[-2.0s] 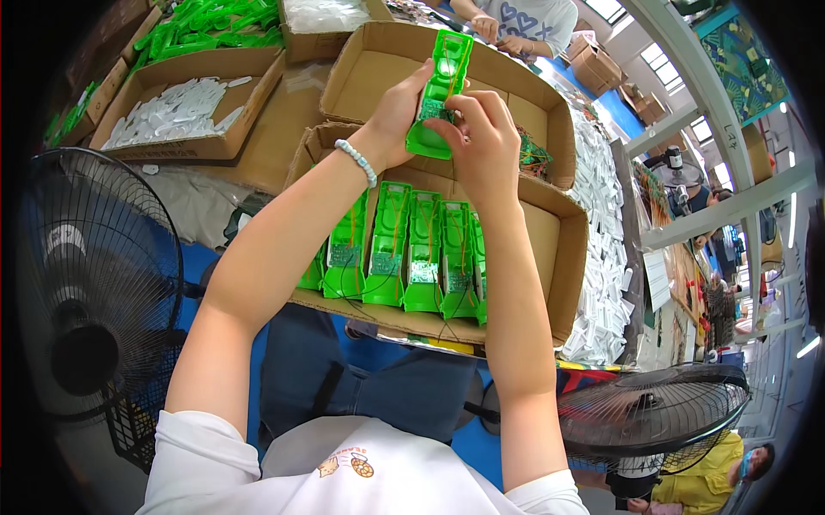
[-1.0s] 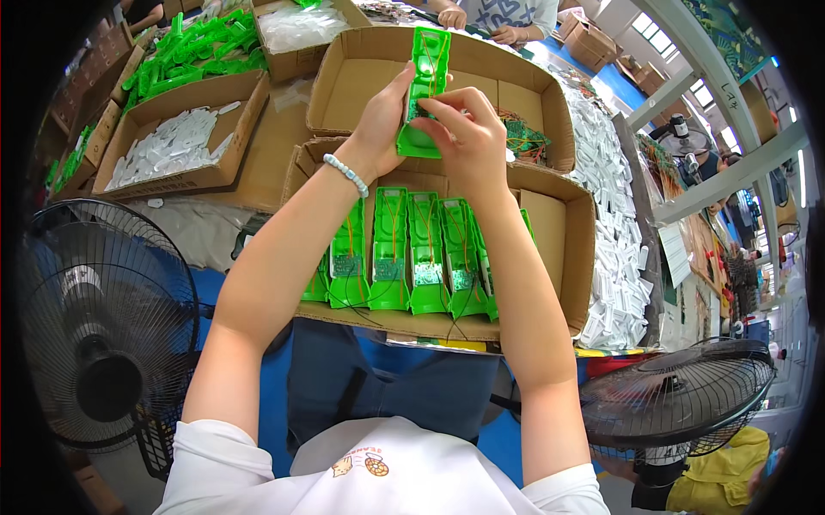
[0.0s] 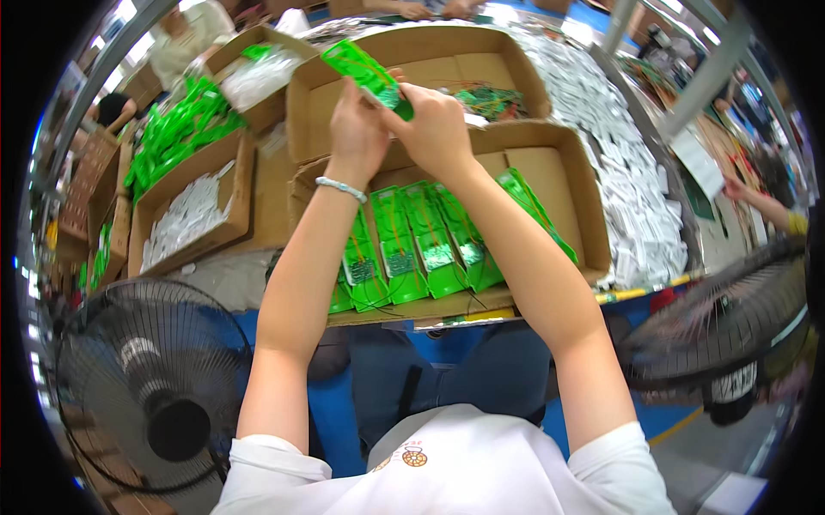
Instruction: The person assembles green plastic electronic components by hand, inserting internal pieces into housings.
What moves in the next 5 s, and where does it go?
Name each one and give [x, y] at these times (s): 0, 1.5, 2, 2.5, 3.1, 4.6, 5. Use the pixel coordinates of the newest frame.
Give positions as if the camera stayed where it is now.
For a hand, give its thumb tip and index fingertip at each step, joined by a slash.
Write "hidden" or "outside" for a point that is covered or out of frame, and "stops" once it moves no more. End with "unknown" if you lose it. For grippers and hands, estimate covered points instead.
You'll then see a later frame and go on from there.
green plastic housing with fitted circuit board: [369, 79] [548, 183] stops
left hand: [344, 79]/[376, 68] [376, 86]/[389, 75] [386, 112]/[395, 99] [364, 293]/[356, 266] [283, 268]/[272, 254] [298, 263]/[280, 241] [299, 270]/[279, 248]
right hand: [381, 110]/[401, 90] [519, 239]/[535, 234] [499, 240]/[515, 247] [508, 240]/[517, 253] [468, 202]/[470, 187] [235, 124]/[224, 115] [219, 129]/[222, 126]

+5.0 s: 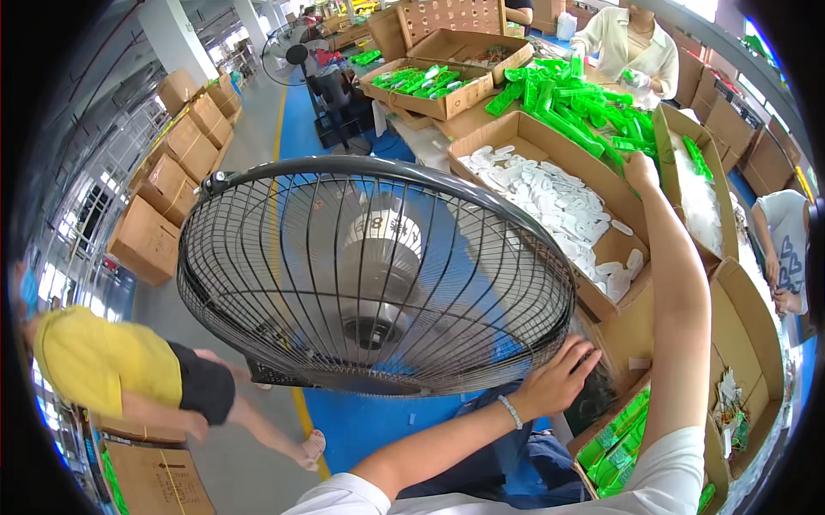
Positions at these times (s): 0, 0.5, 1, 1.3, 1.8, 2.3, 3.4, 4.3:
green plastic housing: [632, 149] [695, 139] [663, 323] [731, 339] [728, 348] [731, 350] stops
small circuit board with wires: hidden hidden hidden hidden [737, 412] [769, 388] [744, 370] [739, 372]
left hand: [580, 375]/[596, 350] [587, 351]/[594, 319] [657, 292]/[673, 293] [739, 309]/[744, 327] [738, 326]/[738, 342] [742, 332]/[739, 346] [737, 375]/[746, 346] [736, 376]/[749, 342]
right hand: [622, 163]/[623, 162] [693, 178]/[689, 178] [664, 387]/[671, 378] [759, 394]/[758, 389] [745, 417]/[748, 409] [782, 386]/[783, 383] [751, 376]/[750, 371] [759, 392]/[762, 385]

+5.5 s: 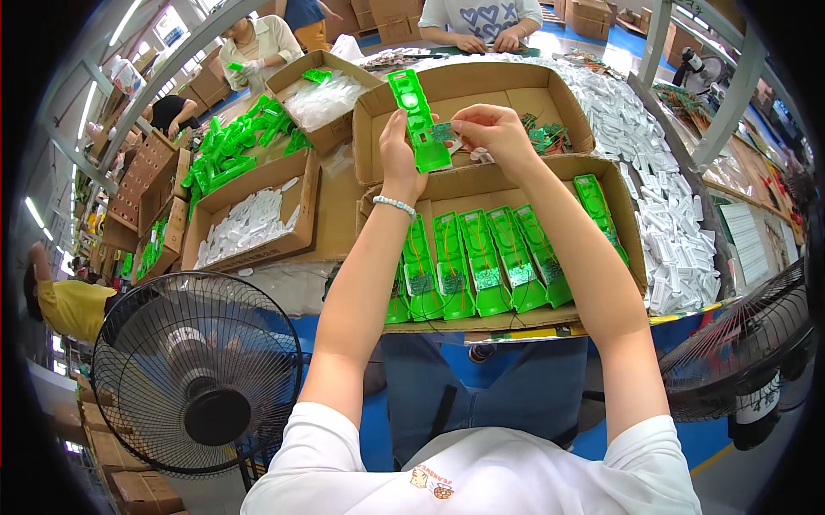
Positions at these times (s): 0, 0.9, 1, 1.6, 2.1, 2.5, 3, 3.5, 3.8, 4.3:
green plastic housing: [419, 121] [433, 116] [433, 115] [441, 113] [441, 114] [440, 116] [423, 112] [413, 109] [419, 108] [461, 124]
small circuit board with wires: [441, 131] [437, 139] [437, 138] [442, 136] [441, 136] [438, 137] [428, 128] [419, 123] [425, 124] [454, 143]
left hand: [398, 110]/[423, 108] [418, 120]/[426, 103] [419, 122]/[425, 101] [428, 129]/[426, 100] [429, 128]/[428, 101] [426, 129]/[429, 104] [412, 123]/[420, 98] [403, 117]/[406, 92] [410, 118]/[413, 90] [447, 131]/[452, 97]
right hand: [455, 123]/[454, 122] [448, 130]/[448, 130] [448, 130]/[449, 129] [452, 128]/[456, 126] [452, 129]/[456, 126] [450, 130]/[444, 123] [462, 118]/[455, 112] [459, 139]/[463, 135] [467, 137]/[473, 138] [501, 87]/[499, 74]

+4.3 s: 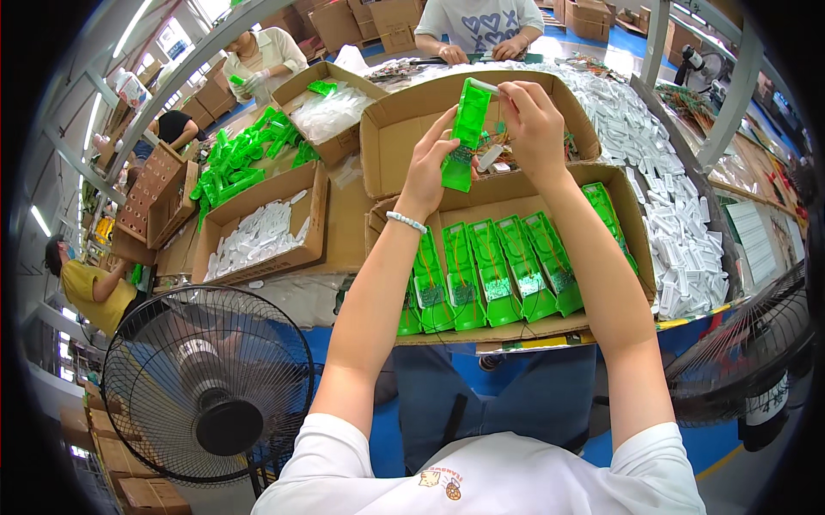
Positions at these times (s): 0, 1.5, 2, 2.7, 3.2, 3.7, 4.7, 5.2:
green plastic housing: [467, 134] [479, 128] [490, 127] [483, 138] [491, 130] [493, 131] [479, 113] [447, 107]
small circuit board with wires: [460, 153] [480, 154] [491, 150] [479, 165] [487, 161] [494, 157] hidden hidden
white oval plastic piece: hidden hidden hidden hidden hidden hidden [280, 231] [297, 172]
left hand: [453, 141]/[457, 107] [465, 125]/[463, 116] [474, 128]/[471, 119] [473, 138]/[468, 117] [482, 136]/[473, 114] [479, 134]/[476, 115] [469, 111]/[478, 112] [447, 119]/[456, 113]
right hand: [505, 96]/[503, 82] [492, 111]/[479, 102] [498, 108]/[493, 101] [481, 115]/[480, 107] [488, 111]/[489, 105] [498, 111]/[497, 102] [286, 234]/[274, 230] [308, 161]/[300, 157]

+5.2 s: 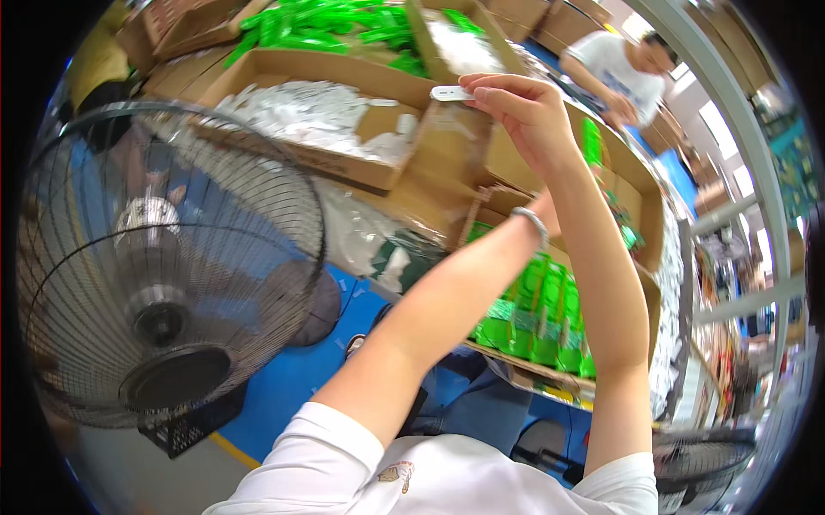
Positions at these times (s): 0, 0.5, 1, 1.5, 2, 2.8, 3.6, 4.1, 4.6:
green plastic housing: [593, 154] [578, 172] [581, 172] [586, 178] [593, 189] [591, 191] [594, 193] [590, 186] [595, 197]
small circuit board with wires: hidden [572, 190] [576, 190] hidden hidden hidden hidden hidden [583, 214]
white oval plastic piece: [452, 93] [597, 194] [593, 202] [596, 203] [596, 207] [596, 212] [591, 212] [590, 200] [582, 201]
left hand: [591, 166]/[590, 162] [577, 150]/[584, 166] [591, 162]/[591, 157] [595, 170]/[597, 174] [604, 184]/[603, 173] [596, 180]/[599, 168] [601, 185]/[602, 165] [592, 168]/[603, 185] [593, 170]/[603, 198]
right hand: [478, 96]/[468, 83] [603, 203]/[603, 189] [602, 206]/[597, 194] [605, 203]/[602, 189] [602, 209]/[600, 199] [604, 208]/[598, 209] [595, 209]/[593, 212] [600, 205]/[593, 198] [597, 208]/[623, 176]

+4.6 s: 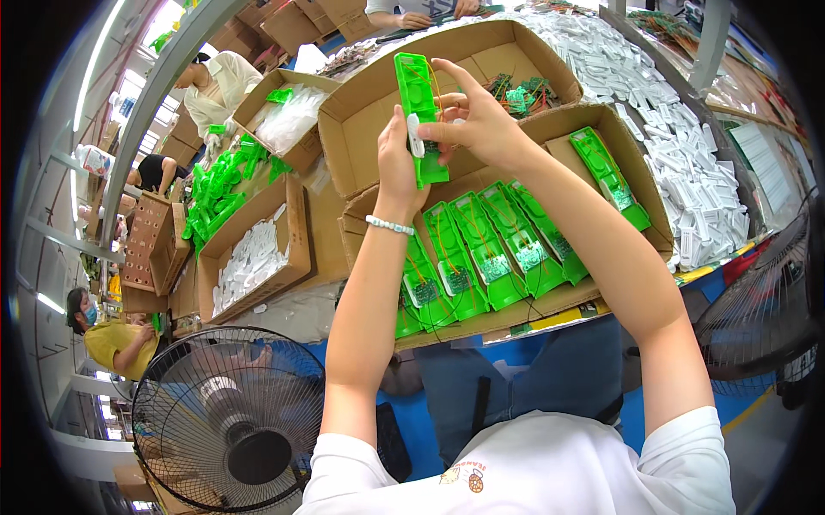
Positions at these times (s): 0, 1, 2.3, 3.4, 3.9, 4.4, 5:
green plastic housing: [421, 118] [408, 112] [407, 108] [407, 110] stops
white oval plastic piece: [415, 135] [397, 143] hidden hidden hidden hidden [401, 139]
left hand: [394, 104]/[434, 106] [384, 103]/[415, 94] [407, 118]/[411, 88] [415, 122]/[416, 97] [420, 123]/[418, 100] [420, 123]/[423, 102] [386, 107]/[415, 93]
right hand: [418, 131]/[431, 67] [424, 128]/[421, 94] [428, 123]/[415, 99] [432, 126]/[414, 103] [436, 129]/[416, 106] [437, 126]/[420, 103] [433, 119]/[424, 94]

